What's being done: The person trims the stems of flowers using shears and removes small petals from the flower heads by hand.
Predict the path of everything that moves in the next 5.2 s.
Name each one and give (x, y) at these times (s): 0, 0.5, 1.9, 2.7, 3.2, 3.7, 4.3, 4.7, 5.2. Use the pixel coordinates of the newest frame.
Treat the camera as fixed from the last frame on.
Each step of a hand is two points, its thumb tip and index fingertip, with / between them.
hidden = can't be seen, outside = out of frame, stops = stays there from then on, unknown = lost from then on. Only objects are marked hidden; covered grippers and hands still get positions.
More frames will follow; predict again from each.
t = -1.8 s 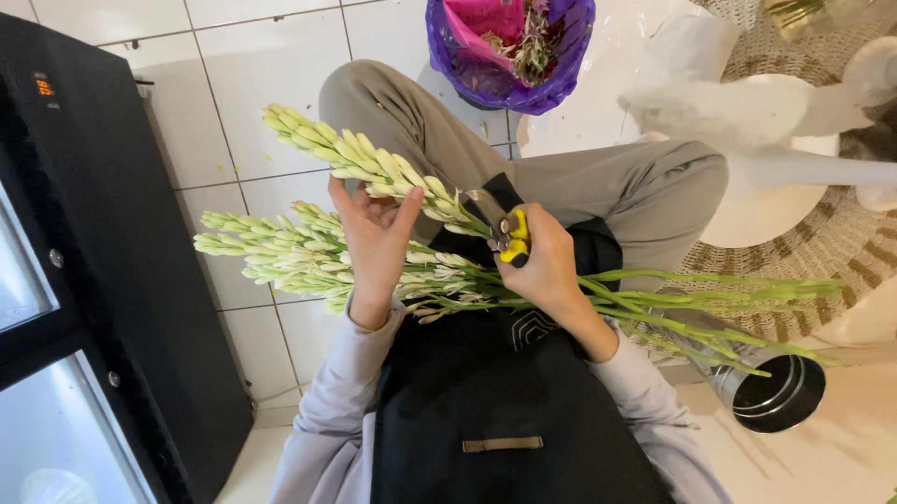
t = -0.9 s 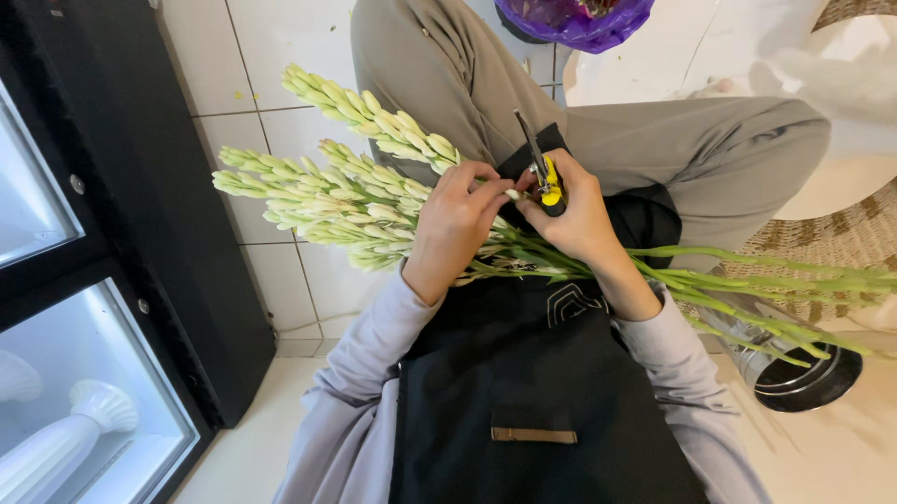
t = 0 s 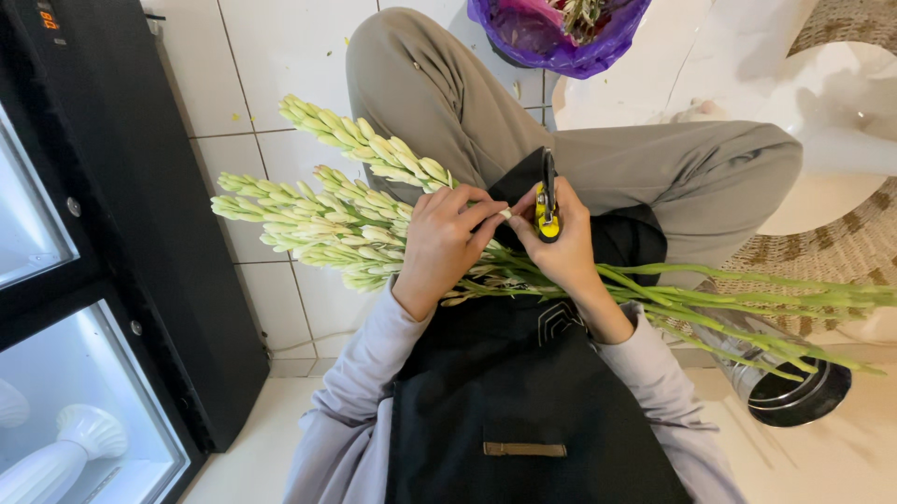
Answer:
yellow and black pruning shears: (548, 209) (555, 222) (518, 224) (528, 219) (613, 207) (679, 40) (584, 252) (596, 245) (602, 246)
tuberose stem with pale buds: (533, 235) (535, 238) (519, 244) (522, 247) (540, 244) (542, 245) (553, 243) (559, 241) (563, 239)
left hand: (500, 214)/(501, 207) (498, 212)/(499, 205) (489, 246)/(489, 248) (492, 242)/(494, 242) (491, 232)/(492, 226) (412, 228)/(414, 225) (366, 158)/(364, 138) (387, 126)/(373, 83) (299, 178)/(303, 163)
right hand: (516, 215)/(525, 206) (532, 228)/(538, 219) (522, 241)/(511, 217) (541, 233)/(523, 220) (596, 222)/(592, 203) (648, 58)/(675, 37) (592, 269)/(576, 237) (586, 266)/(591, 242) (588, 263)/(593, 247)

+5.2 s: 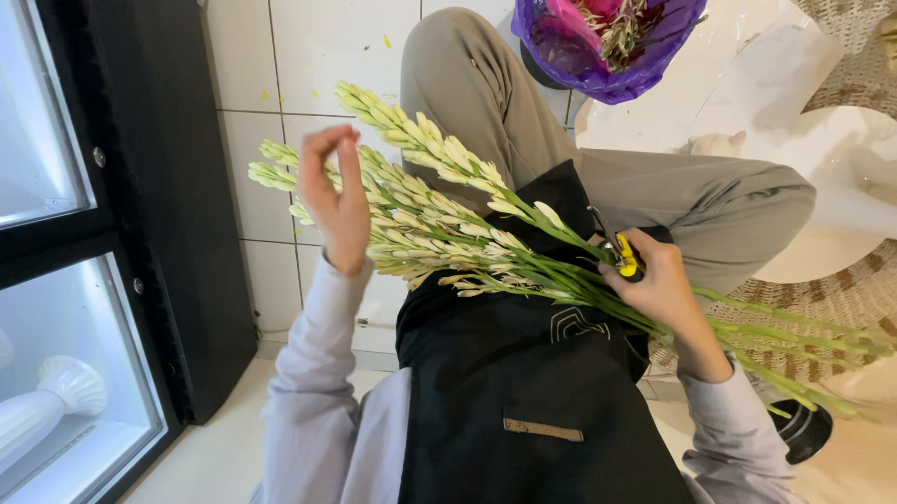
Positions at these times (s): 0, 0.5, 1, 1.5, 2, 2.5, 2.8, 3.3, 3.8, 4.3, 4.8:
yellow and black pruning shears: (622, 253) (669, 242) (716, 234) outside (733, 86) (762, 64) (693, 77) (702, 78) (703, 233) outside outside
tuberose stem with pale buds: (583, 244) (600, 222) (629, 176) (266, 26) (197, 90) (217, 102) (233, 65) outside (466, 5) outside outside
left hand: (351, 141)/(358, 126) (586, 250)/(601, 229) (642, 188)/(657, 166) (267, 31)/(271, 11) (71, 134)/(55, 103) (107, 130)/(98, 104) (177, 65)/(173, 51) outside outside (573, 103)/(596, 70) (578, 200)/(599, 182)
right hand: (606, 268)/(613, 254) (637, 258)/(640, 238) (660, 221)/(673, 188) (889, 279)/outside (688, 119)/(675, 51) (703, 103)/(690, 51) (652, 115)/(647, 89) (651, 97)/(660, 84) (642, 231)/(671, 182) outside outside

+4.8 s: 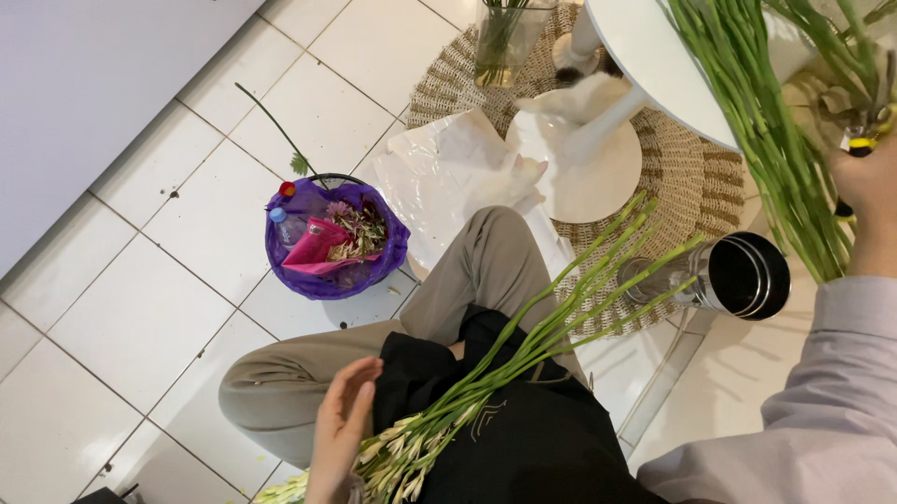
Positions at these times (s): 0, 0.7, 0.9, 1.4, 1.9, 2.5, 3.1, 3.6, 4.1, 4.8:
yellow and black pruning shears: (859, 143) (744, 110) (701, 98) (643, 26) (654, 32) (634, 35) stops
tuberose stem with pale buds: (849, 42) (839, 76) (835, 90) hidden hidden hidden hidden hidden hidden hidden
tuberose stem with pale buds and open white florets: hidden hidden hidden hidden hidden hidden hidden (432, 397) (431, 372) (431, 379)
left hand: (370, 386)/(375, 360) (384, 380)/(389, 359) (411, 377)/(416, 356) (422, 409)/(427, 392) (411, 392)/(416, 372) (421, 383)/(426, 365) (411, 384)/(415, 367) (400, 393)/(408, 375) (400, 399)/(414, 387) (365, 383)/(367, 385)

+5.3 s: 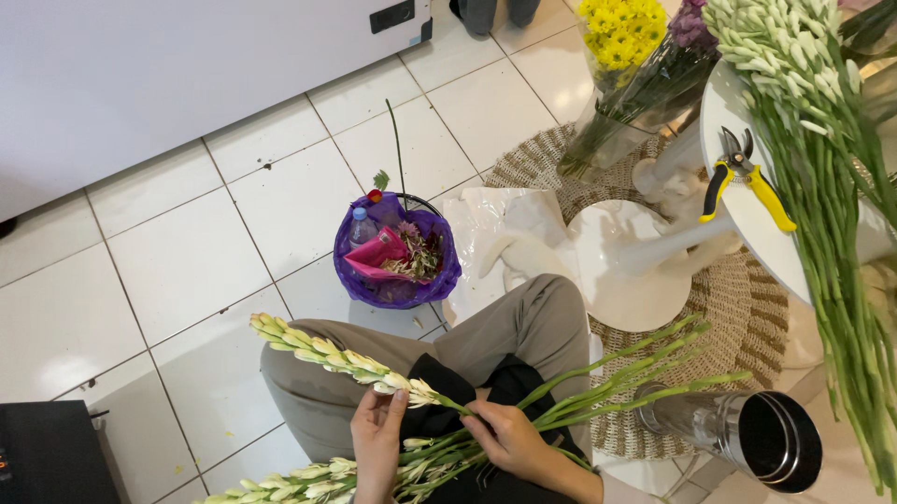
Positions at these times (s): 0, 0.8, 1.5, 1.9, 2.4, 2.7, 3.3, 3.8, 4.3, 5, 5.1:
tuberose stem with pale buds and open white florets: (465, 410) (445, 416) (447, 415) (459, 392) (433, 432) (359, 401) (227, 400) (198, 128) (368, 148) (406, 262) (421, 293)
left hand: (402, 389)/(402, 396) (325, 401)/(320, 388) (319, 401)/(321, 388) (473, 413)/(479, 382) (467, 496)/(470, 489) (350, 393)/(376, 400) (237, 370)/(271, 382) (228, 187)/(250, 212) (340, 203)/(337, 219) (339, 313)/(334, 333) (360, 343)/(352, 358)
right hand: (463, 421)/(460, 422) (474, 432)/(478, 440) (479, 432)/(481, 434) (505, 409)/(498, 398) (410, 438)/(401, 428) (514, 323)/(532, 301) (709, 189)/(775, 169) (701, 190)/(760, 173) (698, 188)/(756, 172) (549, 247)/(542, 222) (497, 283)/(491, 247)

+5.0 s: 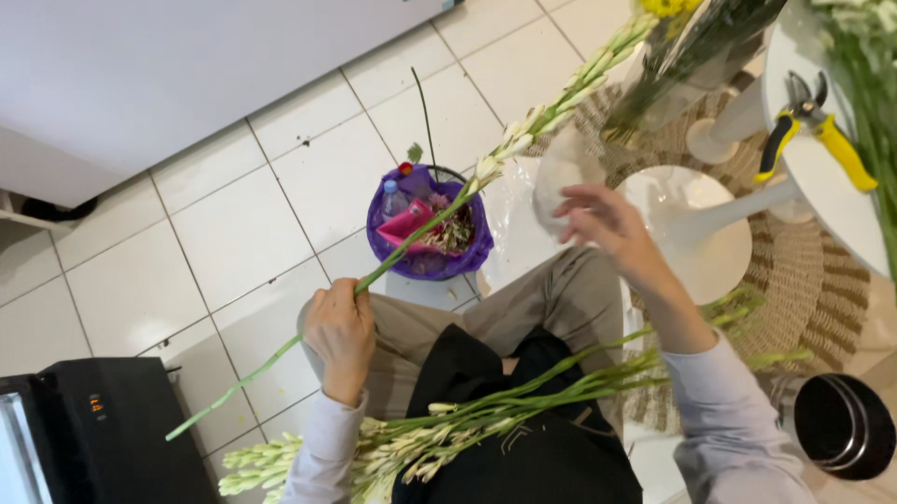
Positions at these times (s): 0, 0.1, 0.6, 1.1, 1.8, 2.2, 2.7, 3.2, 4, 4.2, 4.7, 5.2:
tuberose stem with pale buds and open white florets: (428, 227) (443, 258) (474, 333) (489, 353) (491, 357) (493, 355) (483, 347) (484, 349) (427, 345) (415, 343) (434, 334) (443, 335)
left hand: (364, 277)/(360, 296) (383, 305)/(377, 320) (456, 366)/(462, 354) (474, 373)/(488, 366) (479, 378)/(492, 375) (480, 375)/(494, 373) (470, 370)/(480, 364) (472, 372)/(478, 362) (423, 365)/(427, 359) (412, 363)/(414, 355) (431, 358)/(431, 350) (437, 360)/(439, 351)
right hand: (573, 210)/(568, 184) (517, 247)/(512, 211) (485, 316)/(491, 303) (525, 322)/(539, 301) (520, 320)/(532, 307) (517, 324)/(522, 325) (530, 313)/(515, 307) (497, 312)/(501, 306) (490, 233)/(486, 234) (466, 210)/(462, 197) (437, 306)/(438, 280) (459, 299)/(453, 297)

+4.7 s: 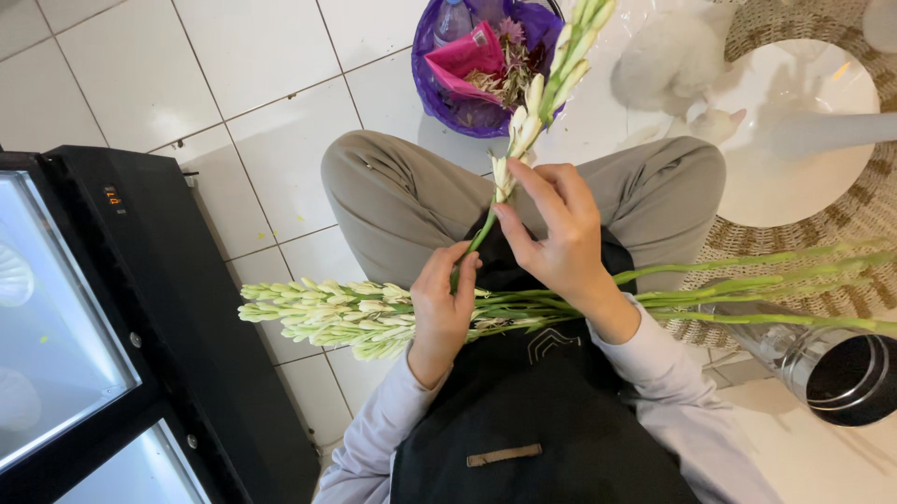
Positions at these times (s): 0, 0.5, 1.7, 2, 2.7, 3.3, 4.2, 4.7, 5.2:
tuberose stem with pale buds and open white florets: (484, 231) (495, 235) (458, 216) (452, 217) (481, 210) (483, 217) (494, 218) (485, 221) (492, 228)
left hand: (471, 254)/(473, 244) (480, 259)/(483, 249) (452, 242)/(454, 234) (448, 242)/(447, 236) (466, 246)/(463, 241) (470, 248)/(468, 240) (479, 250)/(478, 242) (473, 250)/(473, 243) (480, 254)/(479, 246)
right hand: (497, 199)/(509, 165) (528, 197)/(523, 194) (516, 168)/(514, 166) (548, 74)/(550, 36) (500, 183)/(504, 164) (504, 185)/(508, 172) (516, 182)/(537, 180) (510, 191)/(516, 191) (508, 197)/(510, 201)

